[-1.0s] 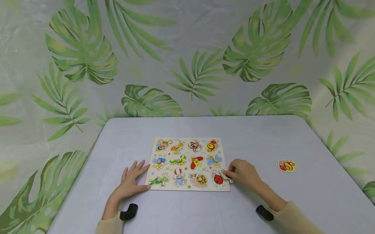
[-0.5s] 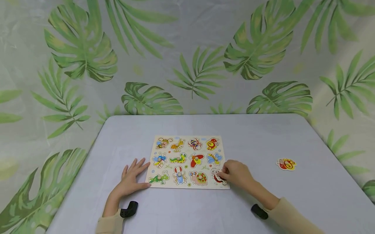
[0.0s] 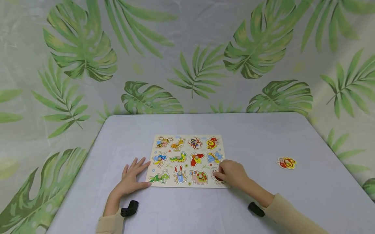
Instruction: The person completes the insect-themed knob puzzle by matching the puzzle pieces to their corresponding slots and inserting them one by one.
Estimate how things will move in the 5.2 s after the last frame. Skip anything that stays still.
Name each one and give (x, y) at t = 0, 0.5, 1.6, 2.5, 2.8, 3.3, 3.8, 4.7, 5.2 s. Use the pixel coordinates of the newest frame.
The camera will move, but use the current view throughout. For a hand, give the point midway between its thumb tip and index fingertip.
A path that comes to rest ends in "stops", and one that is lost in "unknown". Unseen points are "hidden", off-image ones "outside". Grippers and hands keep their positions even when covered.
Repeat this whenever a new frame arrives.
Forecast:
right hand: (220, 174) (219, 174) (220, 174) (235, 167) (246, 165) (266, 161) (281, 158) (286, 161) (286, 161)

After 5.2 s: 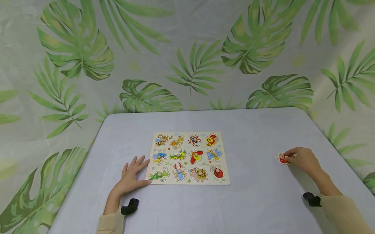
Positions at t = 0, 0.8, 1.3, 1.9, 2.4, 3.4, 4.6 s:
red and yellow bug puzzle piece: (286, 158) (279, 159) (271, 158) (260, 156) (246, 151) (228, 144) hidden
right hand: (286, 157) (281, 157) (272, 157) (262, 155) (249, 150) (231, 143) unknown

